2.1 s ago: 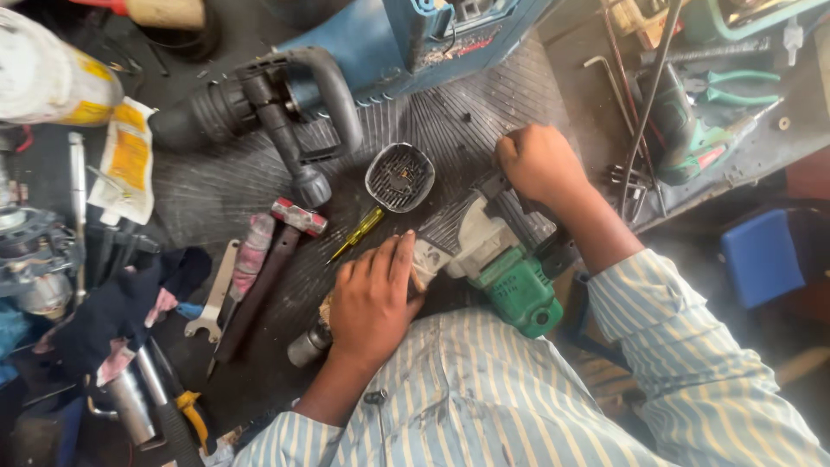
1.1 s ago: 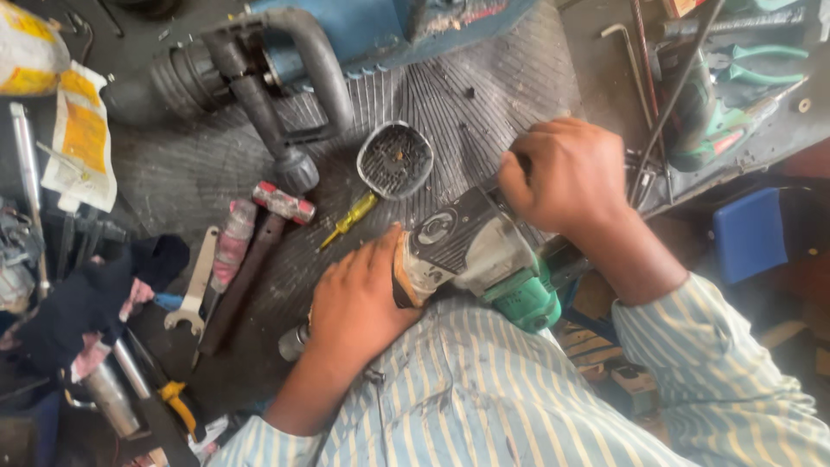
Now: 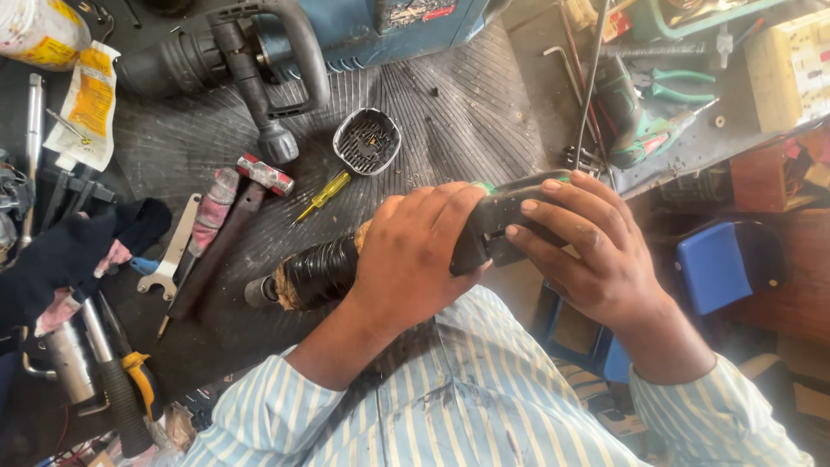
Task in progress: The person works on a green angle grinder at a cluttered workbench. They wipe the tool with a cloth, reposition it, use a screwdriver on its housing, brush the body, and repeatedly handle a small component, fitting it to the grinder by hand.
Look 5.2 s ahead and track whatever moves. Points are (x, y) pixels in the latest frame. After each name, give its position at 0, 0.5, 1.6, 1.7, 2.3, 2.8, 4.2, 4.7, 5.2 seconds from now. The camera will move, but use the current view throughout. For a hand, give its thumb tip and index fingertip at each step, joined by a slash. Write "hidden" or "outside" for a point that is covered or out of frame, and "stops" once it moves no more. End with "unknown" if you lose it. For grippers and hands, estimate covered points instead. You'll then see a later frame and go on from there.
green and grey power tool with taped black barrel: (456, 240) (449, 223) (467, 238) (470, 241) (466, 233) (458, 224) (441, 211) (435, 204) (427, 198)
left hand: (484, 263)/(482, 188) (476, 250)/(471, 171) (517, 276)/(492, 204) (516, 279)/(489, 211) (517, 268)/(477, 194) (499, 233)/(464, 162) (355, 134)/(356, 127) (355, 139)/(356, 147) (355, 150)/(348, 146)
right hand: (532, 244)/(514, 229) (523, 240)/(504, 236) (537, 293)/(537, 207) (530, 292)/(533, 215) (539, 241)/(524, 205) (522, 230)/(502, 209) (483, 151)/(488, 162) (562, 113)/(530, 128) (503, 179)/(499, 172)

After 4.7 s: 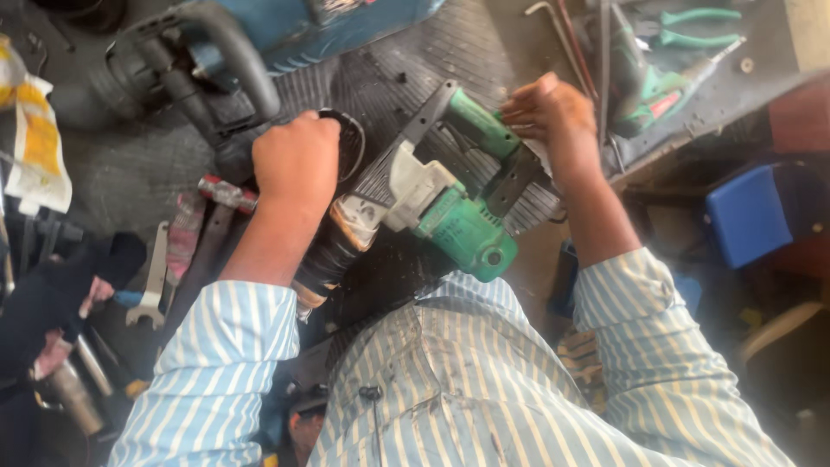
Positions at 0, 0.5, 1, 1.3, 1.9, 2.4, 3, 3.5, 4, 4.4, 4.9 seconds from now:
green and grey power tool with taped black barrel: (418, 197) (408, 191) (406, 196) (408, 196) (393, 192) (414, 200) (398, 184) (397, 182) (410, 182) (415, 189) (411, 191)
left hand: (321, 138)/(324, 145) (323, 150)/(314, 146) (304, 135)/(301, 128) (308, 151)/(309, 142) (316, 151)/(317, 137) (454, 173)/(461, 146) (499, 197)/(507, 188) (517, 202)/(500, 193) (505, 188)/(513, 185) (333, 133)/(338, 135) (404, 126)/(400, 118)
right hand: (548, 82)/(515, 100) (488, 164)/(485, 154) (485, 162)/(480, 151) (483, 160)/(477, 148) (482, 162)/(477, 148) (482, 152)/(476, 150) (500, 125)/(478, 145) (500, 124)/(488, 144) (508, 121)/(497, 146) (510, 123)/(489, 148) (497, 135)/(481, 145)

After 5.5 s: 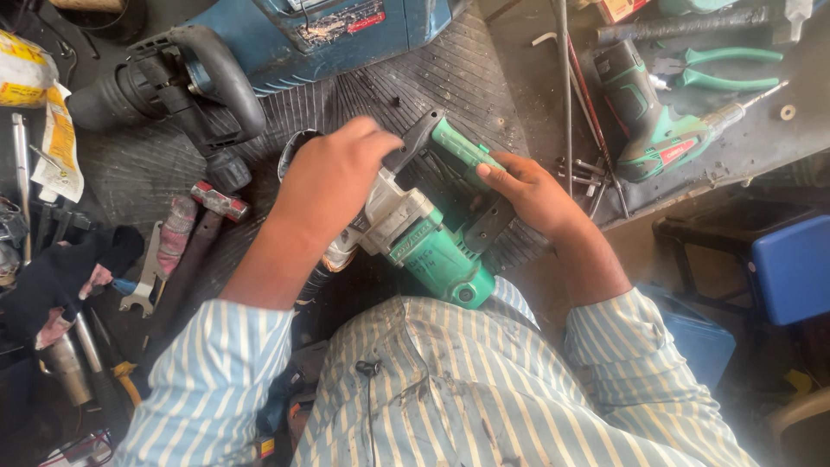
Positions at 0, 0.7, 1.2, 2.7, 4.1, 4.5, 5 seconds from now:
small dark screw: hidden hidden hidden hidden (483, 270) (520, 202) (514, 204)
left hand: (376, 152)/(385, 140) (309, 166)/(313, 172) (313, 161)/(312, 159) (314, 163)/(311, 166) (476, 275)/(483, 264) (474, 190)/(479, 175) (485, 185)/(493, 177)
right hand: (482, 167)/(471, 168) (483, 164)/(471, 171) (484, 165)/(472, 169) (498, 154)/(481, 168) (489, 272)/(488, 267) (528, 210)/(528, 200) (526, 209)/(521, 201)

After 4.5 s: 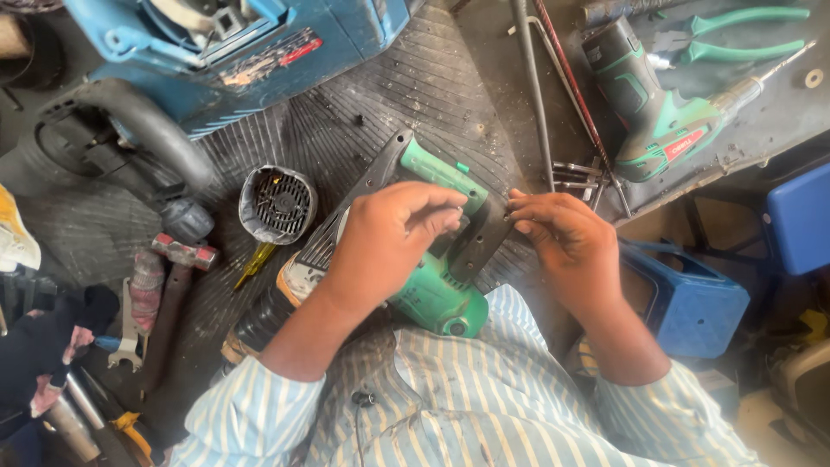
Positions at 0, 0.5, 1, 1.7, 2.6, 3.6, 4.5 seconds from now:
left hand: (454, 217)/(458, 199) (468, 207)/(476, 198) (459, 199)/(461, 199) (472, 197)/(478, 178) (462, 201)/(461, 201) (467, 201)/(465, 203) (471, 204)/(470, 195)
right hand: (519, 223)/(518, 214) (516, 224)/(510, 215) (510, 210)/(512, 202) (512, 207)/(528, 201) (530, 233)/(509, 210) (523, 239)/(509, 217) (514, 227)/(514, 214)

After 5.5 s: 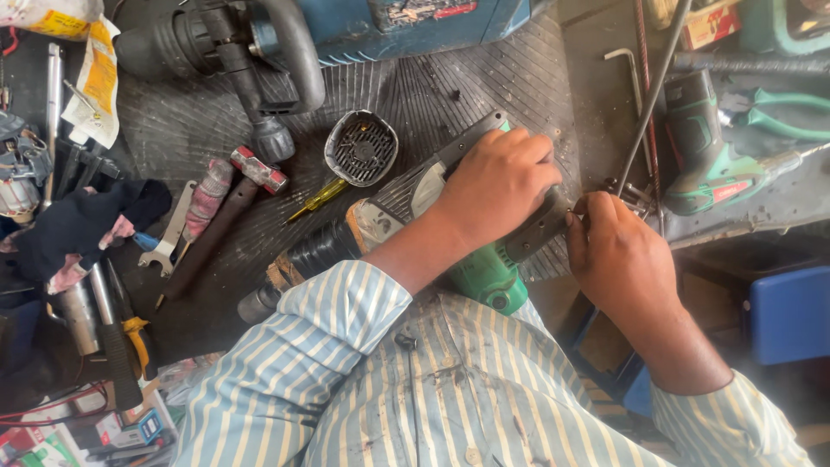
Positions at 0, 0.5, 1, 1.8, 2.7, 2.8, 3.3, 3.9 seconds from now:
screwdriver with pink taped handle: (201, 211) (201, 211) (201, 211) (201, 211) (234, 172) (230, 175) (162, 256) (519, 375)
left hand: (545, 184)/(548, 184) (544, 175)/(541, 183) (544, 200)/(551, 170) (285, 335)/(289, 322) (251, 178)/(205, 124) (245, 181)/(204, 132) (147, 281)/(114, 261) (543, 412)/(526, 407)
right hand: (570, 218)/(586, 213) (574, 209)/(590, 216) (434, 163)/(435, 145) (388, 145)/(391, 145) (561, 271)/(565, 261) (563, 270)/(566, 260) (550, 225)/(555, 215) (538, 223)/(538, 212)

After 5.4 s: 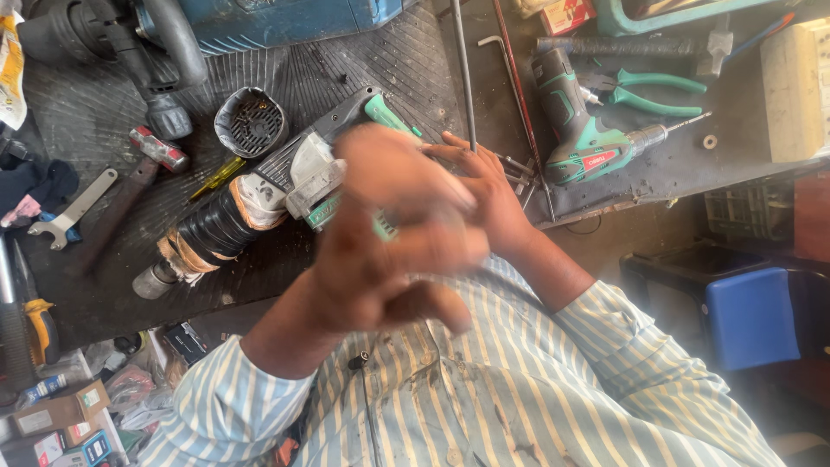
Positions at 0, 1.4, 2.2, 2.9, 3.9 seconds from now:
screwdriver with pink taped handle: (421, 227) (416, 146) (415, 127) (436, 150) (433, 153)
left hand: (491, 296)/(505, 251) (454, 147)/(468, 68) (447, 162)/(455, 97) (480, 177)/(474, 113) (460, 187)/(459, 113)
right hand: (432, 217)/(421, 187) (424, 185)/(410, 129) (401, 173)/(422, 103) (422, 173)/(428, 116) (399, 174)/(420, 115)

